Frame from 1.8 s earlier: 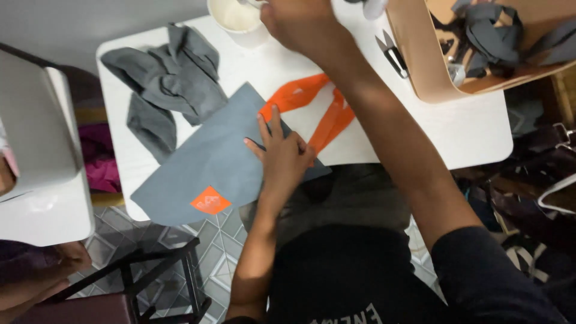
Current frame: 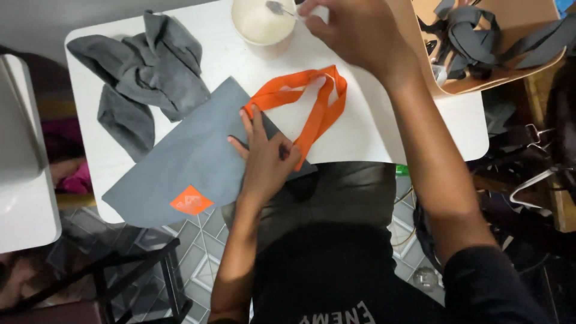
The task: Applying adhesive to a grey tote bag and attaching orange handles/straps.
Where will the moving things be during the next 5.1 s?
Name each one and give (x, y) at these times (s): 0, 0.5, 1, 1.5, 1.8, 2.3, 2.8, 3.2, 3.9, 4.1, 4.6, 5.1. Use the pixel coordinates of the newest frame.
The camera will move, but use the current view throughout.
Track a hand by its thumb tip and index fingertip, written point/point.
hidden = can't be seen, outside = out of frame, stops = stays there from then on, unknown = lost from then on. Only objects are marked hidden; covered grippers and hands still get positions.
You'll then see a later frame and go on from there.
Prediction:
small clear toothbrush: (300, 16) (334, 160) (327, 161) (350, 131) (344, 144) (344, 140) (339, 149) (354, 124) (274, 13) (270, 21) (328, 76) (327, 167)
left hand: (295, 149)/(289, 160) (290, 167)/(282, 173) (288, 164)/(280, 171) (289, 161)/(282, 169) (291, 160)/(283, 169) (292, 159)/(283, 166) (293, 157)/(284, 165) (292, 158)/(284, 166) (289, 160)/(284, 171) (290, 160)/(284, 169) (278, 157)/(276, 160) (290, 161)/(283, 173)
right hand: (316, 17)/(320, 12) (341, 167)/(336, 156) (340, 160)/(344, 157) (348, 152)/(356, 149) (345, 155)/(353, 151) (344, 154)/(347, 149) (344, 154)/(355, 151) (353, 142)/(357, 138) (287, 11)/(286, 17) (277, 15)/(279, 16) (343, 90)/(362, 99) (337, 172)/(332, 164)

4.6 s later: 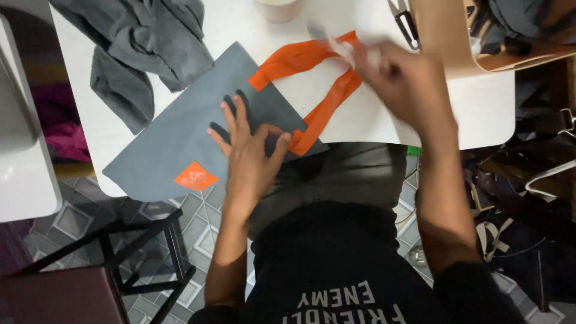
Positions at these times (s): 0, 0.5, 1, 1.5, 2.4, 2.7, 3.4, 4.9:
small clear toothbrush: (346, 50) (337, 150) (339, 146) (359, 116) (371, 102) (346, 137) (360, 120) hidden
left hand: (286, 138)/(284, 141) (298, 142)/(290, 155) (301, 145)/(289, 150) (301, 145)/(289, 152) (301, 147)/(290, 151) (306, 142)/(294, 147) (306, 140)/(296, 148) (302, 140)/(292, 152)
right hand: (361, 66)/(382, 77) (348, 156)/(343, 147) (347, 149)/(351, 144) (361, 137)/(365, 131) (366, 126)/(377, 122) (351, 142)/(352, 138) (361, 131)/(362, 125) unknown

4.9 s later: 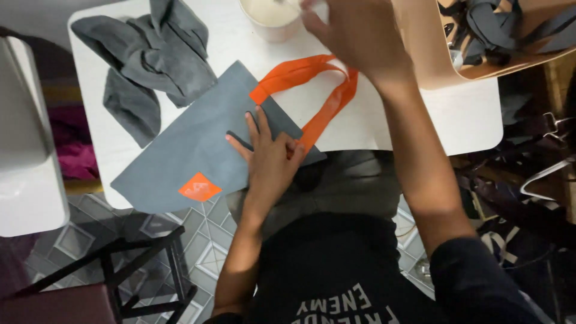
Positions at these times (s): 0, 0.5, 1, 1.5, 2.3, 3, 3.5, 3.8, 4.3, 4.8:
small clear toothbrush: hidden (336, 149) (351, 138) (347, 142) (351, 129) (354, 141) (355, 143) (353, 136) (343, 130) (341, 130)
left hand: (299, 147)/(291, 159) (299, 159)/(289, 162) (304, 156)/(292, 151) (316, 144)/(304, 157) (306, 153)/(296, 164) (300, 117)/(301, 98) (323, 96)/(313, 93) (327, 97)/(321, 81) (314, 92)/(304, 97) (317, 136)/(325, 99)

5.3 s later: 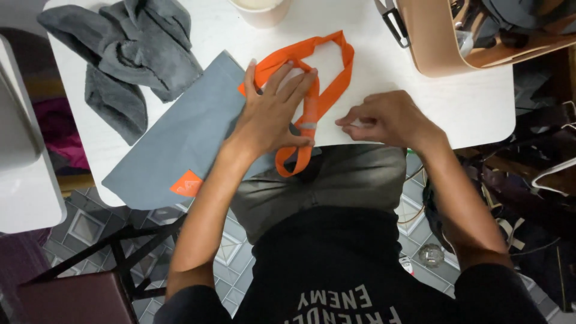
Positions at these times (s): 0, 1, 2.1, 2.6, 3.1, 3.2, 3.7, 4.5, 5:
small clear toothbrush: (338, 124) (343, 106) (343, 122) (341, 123) (339, 125) (343, 105) (347, 102) (341, 106) outside
left hand: (312, 146)/(314, 74) (314, 146)/(313, 69) (312, 148)/(311, 70) (313, 149)/(310, 71) (312, 147)/(310, 69) (312, 147)/(310, 70) (311, 148)/(310, 70) (313, 147)/(306, 72) (294, 129)/(279, 104)
right hand: (348, 120)/(344, 115) (346, 118)/(357, 117) (348, 122)/(355, 117) (344, 122)/(354, 115) (345, 124)/(353, 116) (346, 121)/(353, 116) (348, 118)/(356, 111) (349, 110)/(356, 105) outside

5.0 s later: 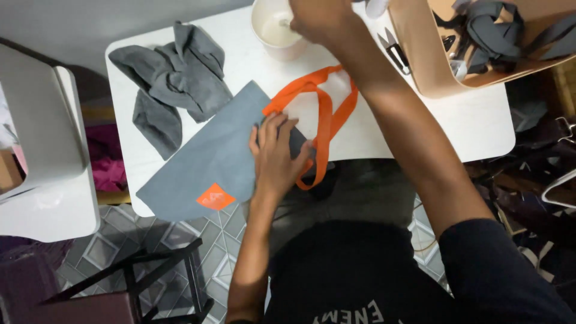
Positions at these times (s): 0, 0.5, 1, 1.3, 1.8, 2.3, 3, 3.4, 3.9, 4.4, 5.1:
small clear toothbrush: (291, 22) (323, 38) (351, 140) (353, 136) (351, 135) (353, 114) (351, 143) (362, 130) (357, 113) (358, 134) (355, 131)
grey tote bag with orange handles: (231, 153) (231, 152) (236, 149) (236, 150) (237, 148) (236, 148) (233, 147) (234, 144) (234, 143) (233, 143) (234, 137)
left hand: (311, 142)/(298, 121) (330, 165)/(309, 170) (317, 169)/(309, 175) (314, 166)/(310, 176) (315, 165)/(309, 174) (316, 165)/(310, 174) (314, 166)/(309, 176) (315, 161)/(302, 169) (315, 160)/(306, 167) (323, 108)/(314, 106) (321, 88)/(313, 92)
right hand: (299, 17)/(305, 21) (332, 56)/(355, 52) (355, 141)/(359, 136) (357, 132)/(366, 129) (352, 130)/(363, 128) (356, 123)/(368, 120) (352, 138)/(363, 135) (363, 128)/(375, 124) (358, 118)/(371, 114) (359, 133)/(370, 130) (356, 131)/(369, 133)

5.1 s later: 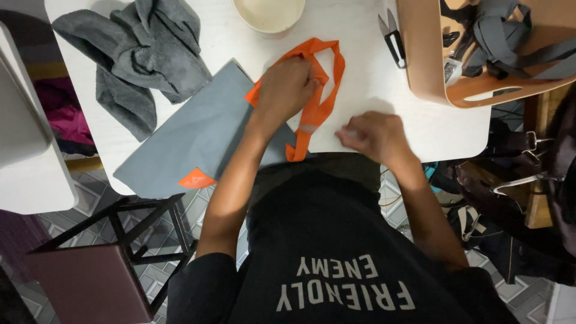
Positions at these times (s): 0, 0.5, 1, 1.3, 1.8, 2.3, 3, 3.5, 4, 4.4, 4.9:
small clear toothbrush: (337, 132) (331, 154) (329, 158) (333, 141) (332, 147) (334, 141) (374, 86) (363, 65) outside (313, 60) (310, 124)
grey tote bag with orange handles: (214, 133) (216, 135) (217, 136) (216, 135) (215, 136) (213, 140) (213, 134) (214, 136) (211, 146) (205, 151) (217, 145)
left hand: (308, 82)/(299, 88) (306, 80)/(299, 85) (310, 82)/(303, 86) (304, 81)/(299, 85) (287, 108)/(284, 93) (288, 142)/(276, 135) (313, 93)/(304, 91) (301, 100)/(296, 95) (277, 153)/(273, 149) (291, 159)/(290, 134) (258, 101)/(249, 86)
right hand: (339, 133)/(351, 135) (334, 151)/(346, 152) (334, 151)/(351, 157) (332, 141)/(347, 150) (332, 151)/(344, 151) (337, 137)/(349, 137) (378, 96)/(389, 98) (367, 71)/(381, 71) outside (324, 68)/(327, 61) (290, 150)/(318, 133)

